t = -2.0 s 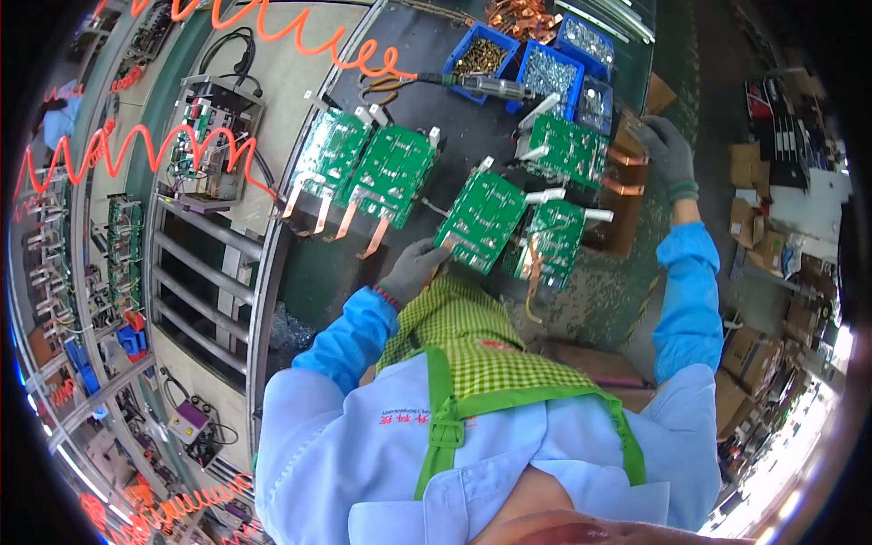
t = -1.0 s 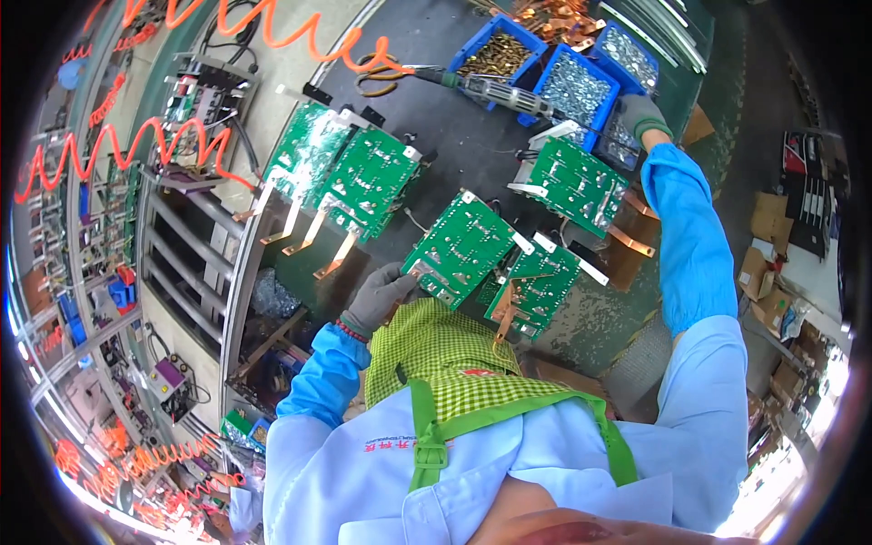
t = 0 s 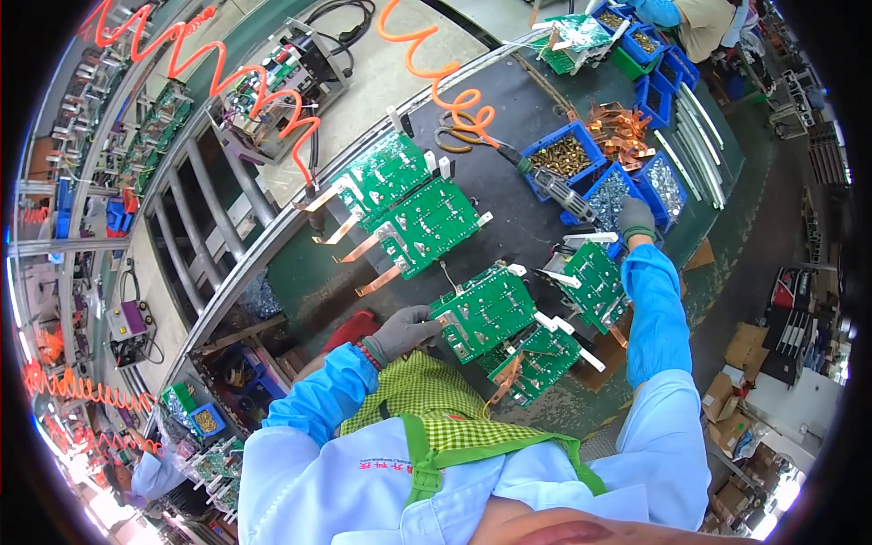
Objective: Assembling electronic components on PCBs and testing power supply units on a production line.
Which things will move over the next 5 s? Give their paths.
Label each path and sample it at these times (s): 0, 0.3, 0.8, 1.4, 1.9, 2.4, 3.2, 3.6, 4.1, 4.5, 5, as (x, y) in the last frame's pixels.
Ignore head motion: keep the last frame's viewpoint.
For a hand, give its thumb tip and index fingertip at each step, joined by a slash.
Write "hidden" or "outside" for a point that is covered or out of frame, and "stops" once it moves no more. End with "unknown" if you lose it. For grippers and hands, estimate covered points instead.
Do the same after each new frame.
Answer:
copper strip: (439, 323) (439, 322) (429, 335) (430, 333) (431, 332) (428, 336) (427, 336) (427, 333) (419, 333) stops
left hand: (441, 323)/(438, 330) (445, 322)/(439, 332) (451, 321)/(451, 323) (453, 322)/(454, 324) (455, 322)/(455, 324) (453, 324)/(455, 326) (455, 324)/(458, 322) (450, 321)/(457, 318) (398, 331)/(407, 334) (457, 352)/(466, 351) (454, 330)/(462, 335)
right hand: (624, 209)/(624, 205) (646, 186)/(650, 176) (448, 318)/(451, 307) (456, 314)/(459, 307) (456, 318)/(458, 308) (455, 317)/(464, 309) (449, 321)/(461, 310) (444, 334)/(458, 323) (564, 362)/(569, 347) (563, 332)/(567, 324) (567, 334)/(573, 323)

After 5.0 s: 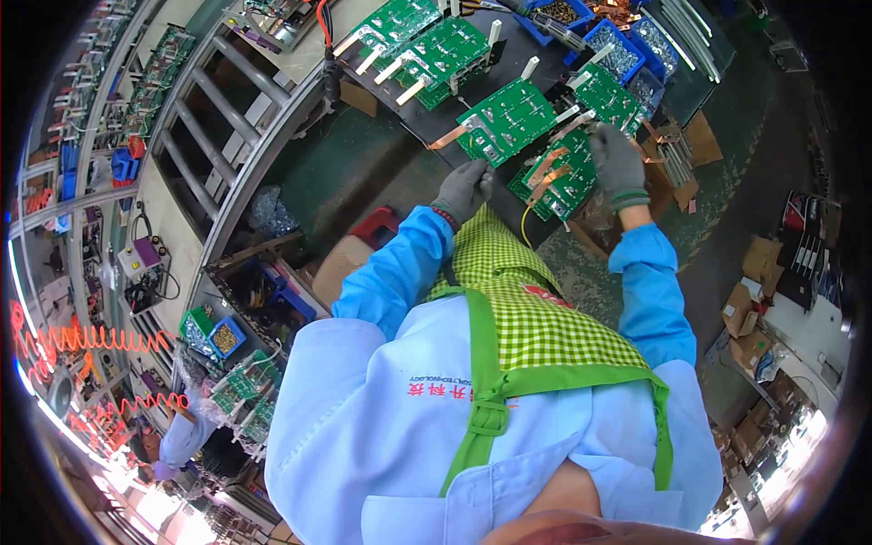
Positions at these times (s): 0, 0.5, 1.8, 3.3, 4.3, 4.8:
copper strip: (545, 184) (522, 166) (482, 169) (472, 182) (489, 168) hidden
left hand: (480, 159)/(487, 165) (490, 154)/(496, 161) (486, 166)/(482, 182) (478, 177)/(476, 186) (490, 170)/(489, 179) (495, 169)/(492, 176)
right hand: (590, 137)/(593, 129) (515, 206)/(515, 192) (678, 101)/(676, 94) (610, 69)/(605, 63) (527, 127)/(523, 111) (495, 158)/(502, 150)

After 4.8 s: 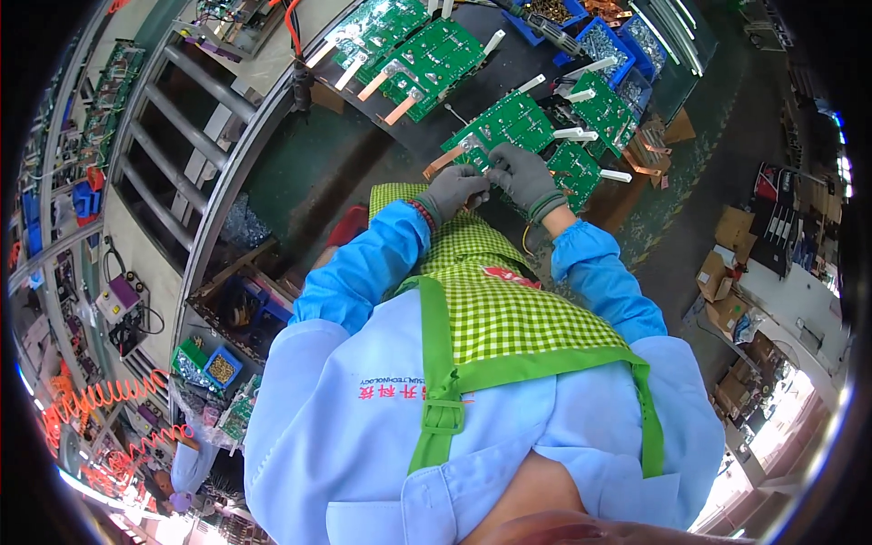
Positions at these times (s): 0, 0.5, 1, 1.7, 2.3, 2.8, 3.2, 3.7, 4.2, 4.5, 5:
left hand: (488, 184)/(485, 189) (491, 182)/(489, 186) (491, 180)/(490, 184) (492, 183)/(492, 185) (488, 183)/(494, 183) (490, 185)/(496, 185) (490, 183)/(496, 183) (491, 182)/(495, 181) (490, 183)/(498, 182) (488, 183)/(493, 185) (458, 199)/(462, 195)
right hand: (489, 172)/(495, 163) (496, 175)/(494, 168) (494, 177)/(495, 167) (493, 176)/(496, 169) (494, 178)/(500, 168) (494, 174)/(499, 167) (497, 175)/(505, 165) (497, 176)/(497, 166) (491, 177)/(503, 164) (494, 179)/(506, 172) (583, 189)/(597, 180)

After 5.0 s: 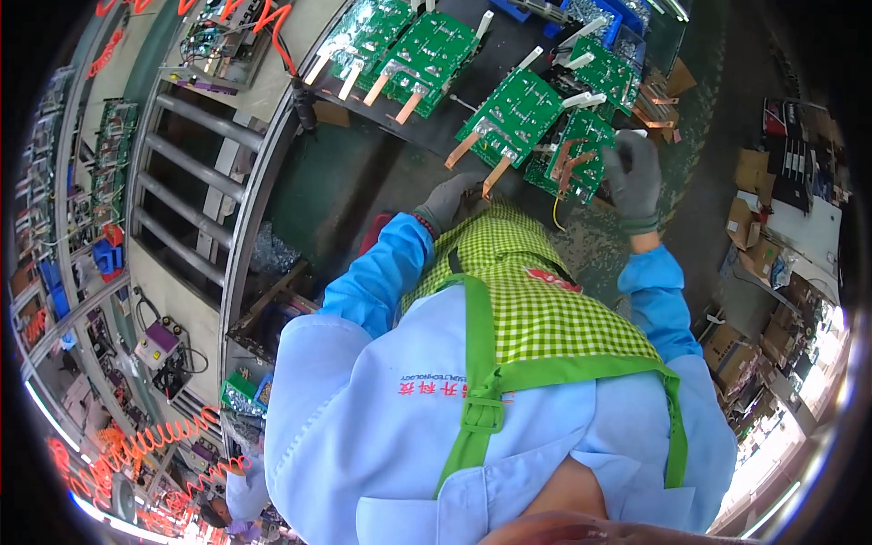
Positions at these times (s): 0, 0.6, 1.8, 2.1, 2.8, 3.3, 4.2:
copper strip: (571, 168) (605, 160) (556, 192) (554, 184) (547, 181) (538, 188) (519, 201)
left hand: (481, 186)/(485, 182) (512, 175)/(521, 175) (528, 165)/(546, 173) (550, 179)/(555, 184) (548, 185)/(546, 186) (539, 187)/(539, 192) (530, 191)/(530, 199)
right hand: (602, 153)/(614, 142) (640, 148)/(641, 144) (555, 209)/(547, 217) (550, 199)/(541, 206) (626, 195)/(609, 195) (638, 60)/(631, 46) (618, 57)/(616, 53)

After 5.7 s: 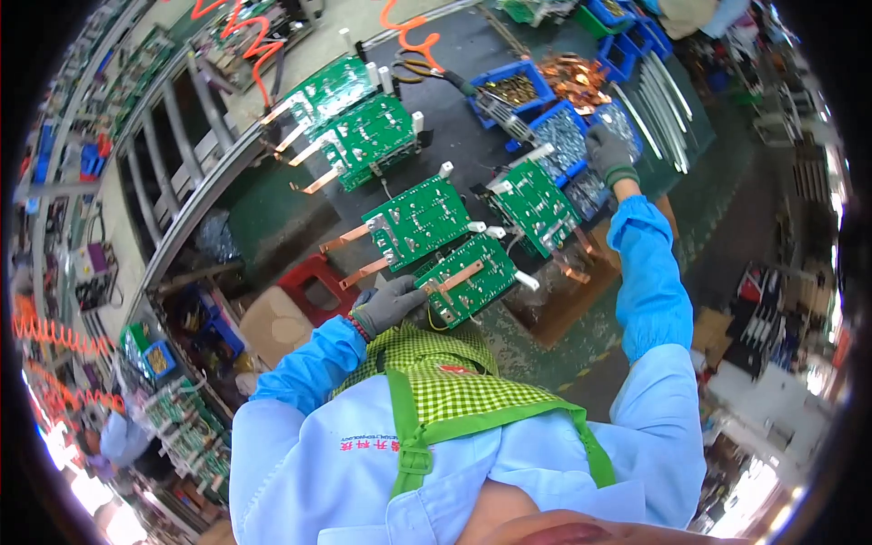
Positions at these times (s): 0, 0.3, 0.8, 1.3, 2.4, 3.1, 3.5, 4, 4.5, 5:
copper strip: (426, 289) (426, 288) (410, 308) hidden (411, 307) stops
copper strip: (461, 277) (461, 277) (461, 277) (461, 277) hidden hidden hidden hidden hidden (392, 368)
left hand: (426, 291)/(427, 295) (429, 293)/(430, 299) (435, 289)/(438, 290) (438, 291)/(439, 293) (439, 290)/(441, 294) (441, 290)/(444, 295) (443, 291)/(445, 295) (428, 287)/(428, 254) (404, 301)/(402, 293) (379, 383)/(391, 379)
right hand: (585, 139)/(587, 135) (521, 258)/(518, 241) (434, 299)/(436, 289) (437, 280)/(438, 271) (441, 287)/(444, 277) (437, 288)/(452, 284) (439, 293)/(448, 287) (431, 343)/(437, 341) (415, 359)/(418, 355) (400, 368)/(392, 358)

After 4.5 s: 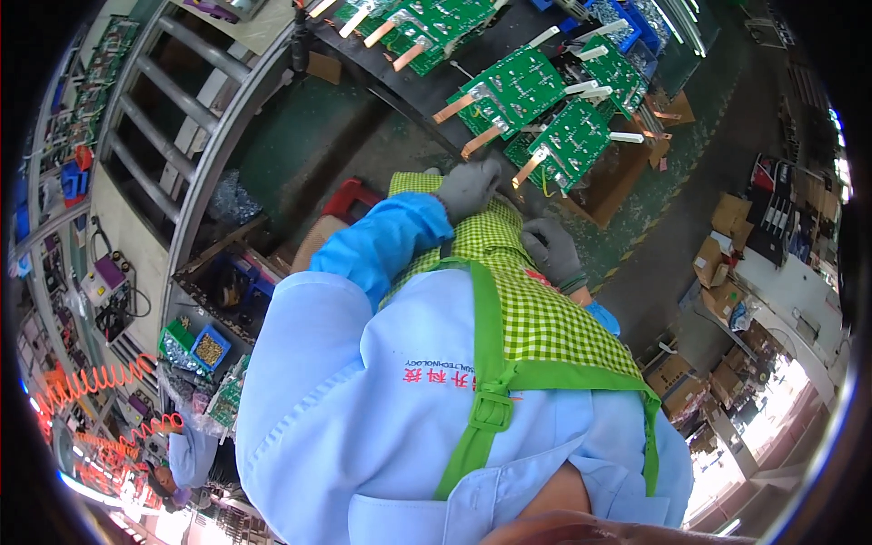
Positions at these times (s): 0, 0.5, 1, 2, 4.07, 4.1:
copper strip: hidden (549, 231) (612, 201) (571, 199) (554, 187) (555, 185)
left hand: (497, 183)/(491, 175) (514, 266)/(529, 255) (575, 224)/(575, 221) (541, 184)/(547, 177) (549, 187)/(548, 202) (549, 186)/(549, 201)
right hand: (528, 238)/(527, 235) (539, 239)/(524, 233) (602, 229)/(606, 213) (575, 223)/(573, 217) (635, 71)/(627, 59) (631, 71)/(622, 58)

